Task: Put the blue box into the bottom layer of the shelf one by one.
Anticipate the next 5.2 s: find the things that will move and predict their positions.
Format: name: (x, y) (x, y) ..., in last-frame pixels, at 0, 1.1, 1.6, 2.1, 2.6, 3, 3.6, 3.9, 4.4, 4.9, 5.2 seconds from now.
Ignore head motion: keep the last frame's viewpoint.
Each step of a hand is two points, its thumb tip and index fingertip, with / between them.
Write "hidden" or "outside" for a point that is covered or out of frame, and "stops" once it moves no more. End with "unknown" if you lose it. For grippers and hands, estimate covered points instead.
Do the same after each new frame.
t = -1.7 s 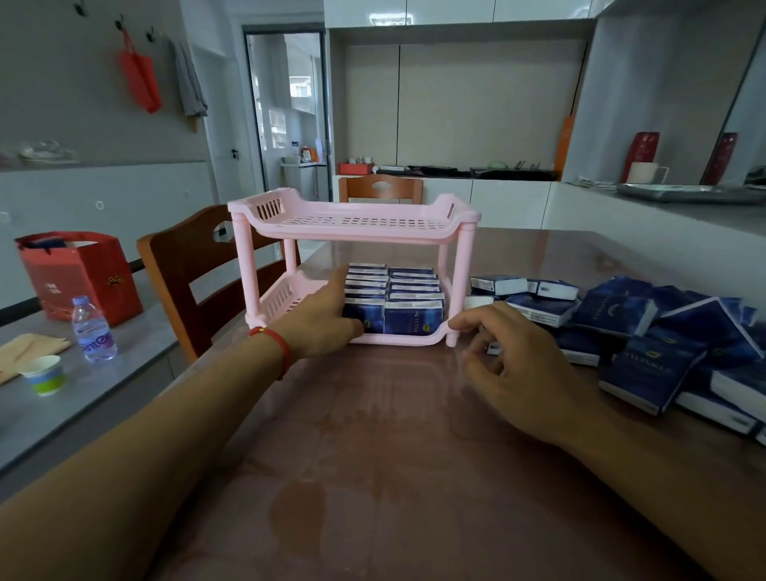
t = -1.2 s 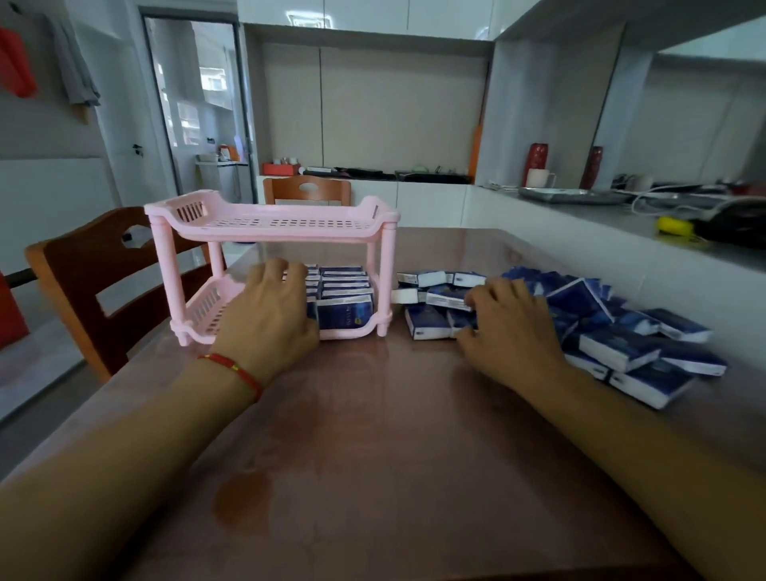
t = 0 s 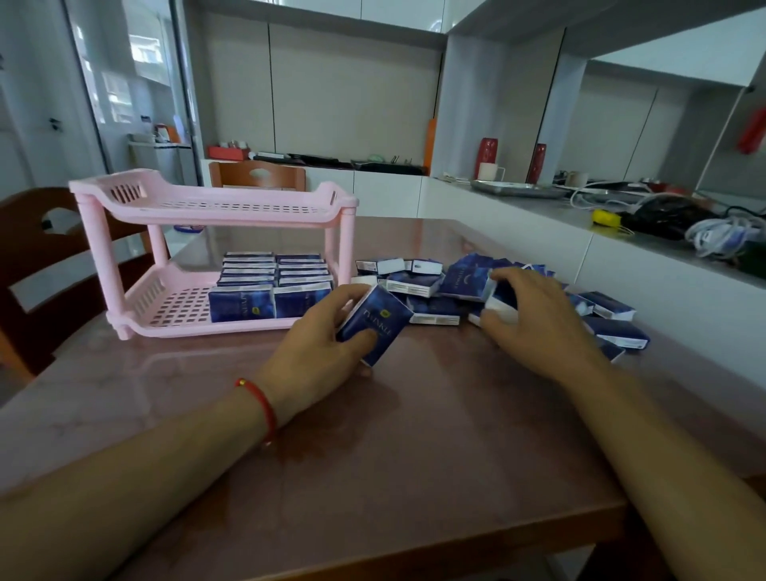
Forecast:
blue box: (376, 323) (322, 292) (249, 287) (130, 282) (177, 248) (169, 243) (189, 259) (190, 258) (197, 258) stops
blue box: (502, 300) (325, 314) (247, 316) (126, 313) (155, 262) (163, 263) (188, 278) stops
left hand: (370, 336)/(380, 296) (329, 334)/(336, 281) (242, 337)/(252, 278) (137, 333)/(124, 273) (137, 298)/(110, 263) (132, 302)/(111, 268) (142, 306)/(112, 268) (146, 308)/(116, 270) (140, 315)/(114, 277) (413, 365)/(431, 338) (440, 371)/(454, 344)
right hand: (487, 313)/(491, 280) (324, 322)/(342, 281) (267, 326)/(274, 274) (154, 315)/(149, 257) (175, 269)/(190, 247) (175, 262)/(180, 236) (188, 279)/(203, 250) (193, 278)/(205, 251) (251, 318)/(241, 310) (518, 327)/(520, 314) (564, 360)/(580, 327)

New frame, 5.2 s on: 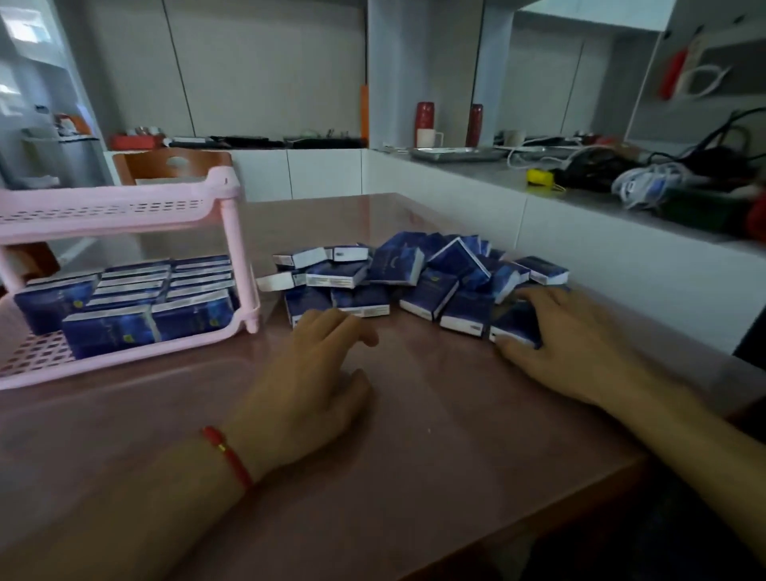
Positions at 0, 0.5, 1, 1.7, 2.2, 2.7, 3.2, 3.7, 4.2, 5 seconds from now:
blue box: (516, 322) (377, 348) (344, 340) (289, 309) (240, 360) (40, 283) outside (48, 293) (31, 297) (40, 296)
blue box: (468, 311) (463, 328) (457, 347) (312, 333) (246, 398) (26, 328) (3, 311) (57, 324) (44, 327) (43, 327)
left hand: (361, 376)/(373, 344) (374, 361)/(366, 307) (340, 348)/(326, 294) (316, 347)/(310, 282) (238, 430)/(233, 354) outside outside outside outside (246, 379)/(272, 314)
right hand: (497, 339)/(512, 300) (382, 358)/(380, 293) (430, 366)/(444, 341) (302, 374)/(306, 282) (252, 397)/(233, 341) (42, 326)/(43, 297) outside/(4, 264) (61, 313)/(70, 278) (46, 320)/(48, 275) (390, 286)/(384, 259)

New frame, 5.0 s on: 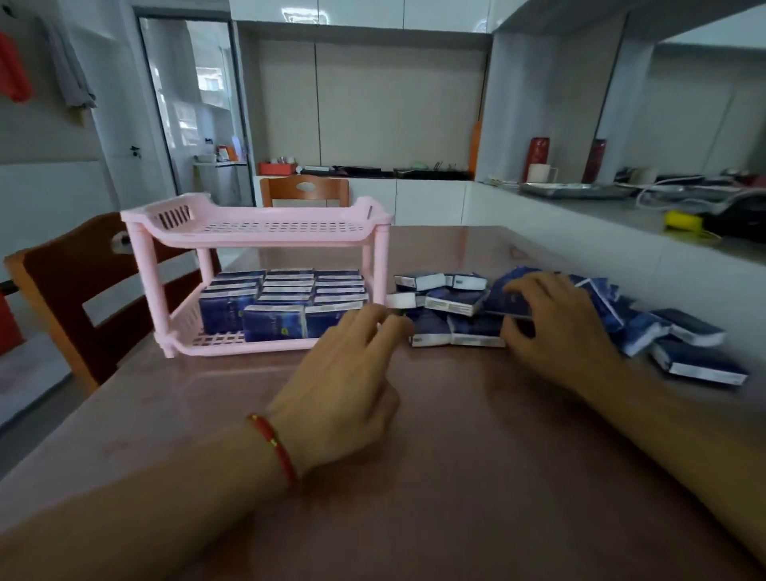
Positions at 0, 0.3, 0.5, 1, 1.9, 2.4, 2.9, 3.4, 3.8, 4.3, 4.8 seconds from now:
blue box: (507, 300) (510, 298) (502, 308) (458, 360) (433, 333) (409, 348) (244, 279) (205, 277) (216, 287) (218, 302) (218, 302)
blue box: (590, 307) (590, 307) (590, 307) (590, 307) (452, 362) (416, 383) (220, 315) (184, 302) (212, 316) (212, 326) (212, 326)
left hand: (384, 385)/(411, 330) (441, 373)/(457, 329) (445, 345)/(439, 312) (443, 362)/(434, 346) (437, 381)/(435, 328) (407, 394)/(399, 343) (162, 332)/(108, 300) (182, 341)/(155, 297) (187, 339)/(157, 305) (183, 343)/(140, 299) (246, 315)/(246, 314)
right hand: (511, 320)/(508, 293) (514, 318)/(520, 279) (504, 323)/(510, 271) (483, 344)/(472, 303) (449, 364)/(458, 302) (418, 378)/(407, 326) (236, 305)/(249, 286) (196, 289)/(207, 283) (214, 307)/(223, 287) (222, 313)/(231, 280) (287, 321)/(267, 300)

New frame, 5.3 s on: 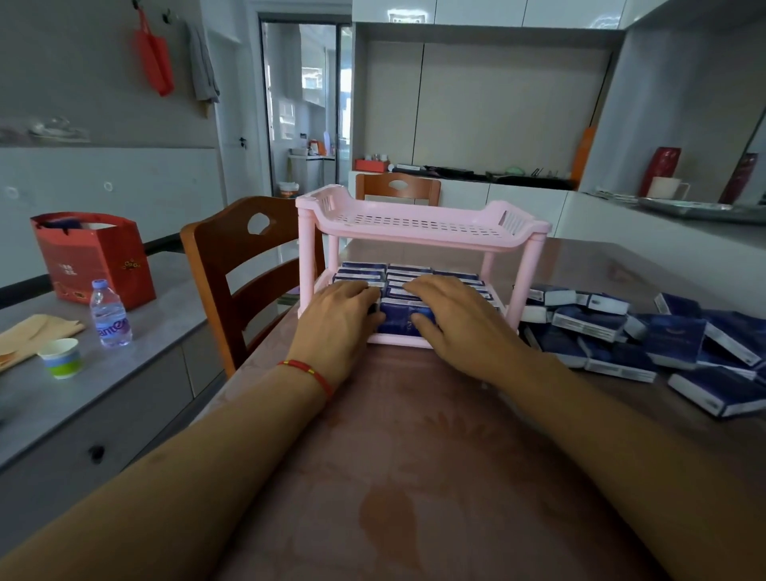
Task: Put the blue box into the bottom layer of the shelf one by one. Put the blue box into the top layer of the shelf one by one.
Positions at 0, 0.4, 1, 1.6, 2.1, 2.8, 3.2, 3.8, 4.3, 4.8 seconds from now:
blue box: hidden (559, 344) (559, 344) (571, 358) (580, 369) (496, 370) (507, 363) (495, 352) (498, 355) (498, 124)
blue box: (619, 361) (619, 361) (619, 361) (619, 361) (642, 388) (591, 395) (616, 381) (515, 380) (528, 368) (508, 169)
left hand: (379, 312)/(378, 303) (380, 314)/(377, 287) (412, 347)/(430, 322) (608, 389)/(576, 365) (594, 394)/(590, 353) (488, 366)/(495, 339) (511, 342)/(499, 314) (513, 406)/(529, 340) (528, 396)/(525, 313) (505, 158)/(490, 142)
right hand: (417, 315)/(410, 289) (420, 319)/(408, 289) (578, 375)/(560, 371) (615, 376)/(627, 349) (627, 406)/(626, 354) (572, 407)/(556, 345) (603, 381)/(576, 336) (511, 408)/(508, 340) (525, 388)/(526, 321) (554, 345)/(557, 306)

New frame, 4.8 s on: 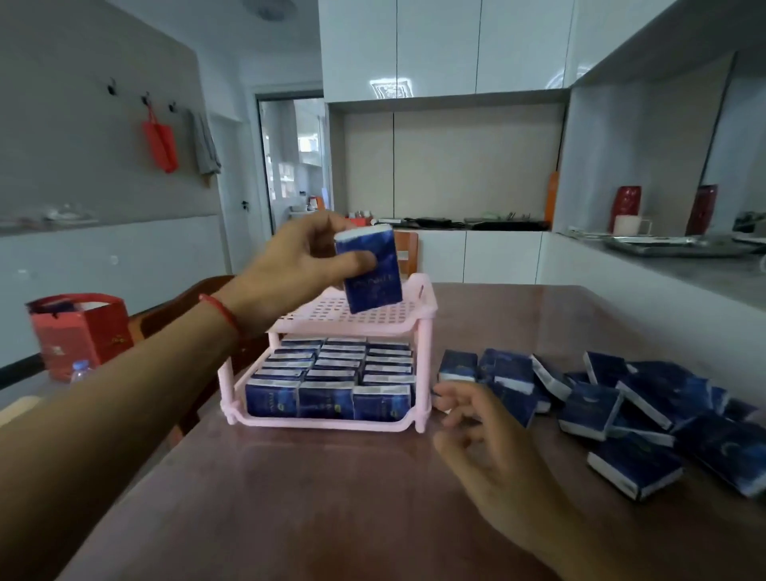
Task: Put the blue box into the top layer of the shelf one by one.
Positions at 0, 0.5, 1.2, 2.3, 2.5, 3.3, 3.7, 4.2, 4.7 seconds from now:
blue box: (363, 232) (395, 256) stops
blue box: (371, 272) (396, 283) (394, 285) (391, 275) stops
blue box: (515, 405) (515, 405) (515, 405) (492, 416) (474, 416) (447, 446) (428, 419) (411, 377) (371, 267)
blue box: (634, 466) (634, 466) (634, 466) (634, 466) (634, 466) (483, 444) (457, 428) (435, 402) (384, 273)
left hand: (368, 262)/(360, 247) (393, 280)/(393, 263) (390, 288)/(393, 252) (470, 451)/(466, 440) (455, 418)/(448, 419) (447, 434)/(450, 407) (446, 439)/(439, 383) (421, 404)/(417, 340) (358, 365)/(352, 324)
right hand: (435, 432)/(433, 392) (447, 430)/(437, 397) (442, 427)/(432, 401) (482, 433)/(496, 399) (457, 435)/(476, 398) (483, 496)/(482, 391) (450, 478)/(446, 382) (443, 397)/(434, 352) (394, 268)/(396, 238)

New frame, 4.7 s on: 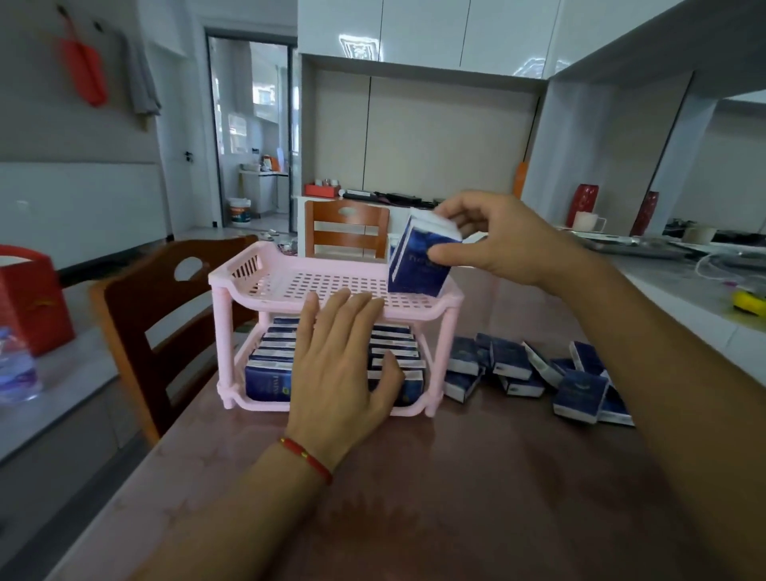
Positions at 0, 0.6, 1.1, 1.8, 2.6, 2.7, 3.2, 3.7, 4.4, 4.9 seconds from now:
blue box: (401, 249) (410, 248) (411, 248) (401, 266) (414, 259) stops
blue box: (424, 258) (415, 278) (416, 278) (416, 284) (418, 291) stops
blue box: hidden hidden hidden hidden hidden hidden hidden hidden (641, 467) (596, 430)
blue box: (706, 433) (706, 433) (706, 433) (706, 433) (706, 433) (706, 433) (706, 433) (706, 433) (700, 434) (648, 458)
left hand: (387, 352)/(377, 308) (389, 356)/(380, 308) (387, 356)/(378, 308) (388, 356)/(379, 308) (386, 360)/(379, 306) (386, 363)/(380, 305) (531, 478)/(557, 435) (601, 495)/(618, 458) (602, 458)/(603, 415) (569, 417)/(556, 395)
right hand: (431, 253)/(431, 221) (415, 268)/(412, 241) (415, 260)/(411, 229) (377, 257)/(376, 241) (459, 227)/(451, 219) (507, 259)/(496, 252) (696, 449)/(705, 428) (755, 453)/outside (697, 448)/(728, 449) (671, 448)/(668, 409)

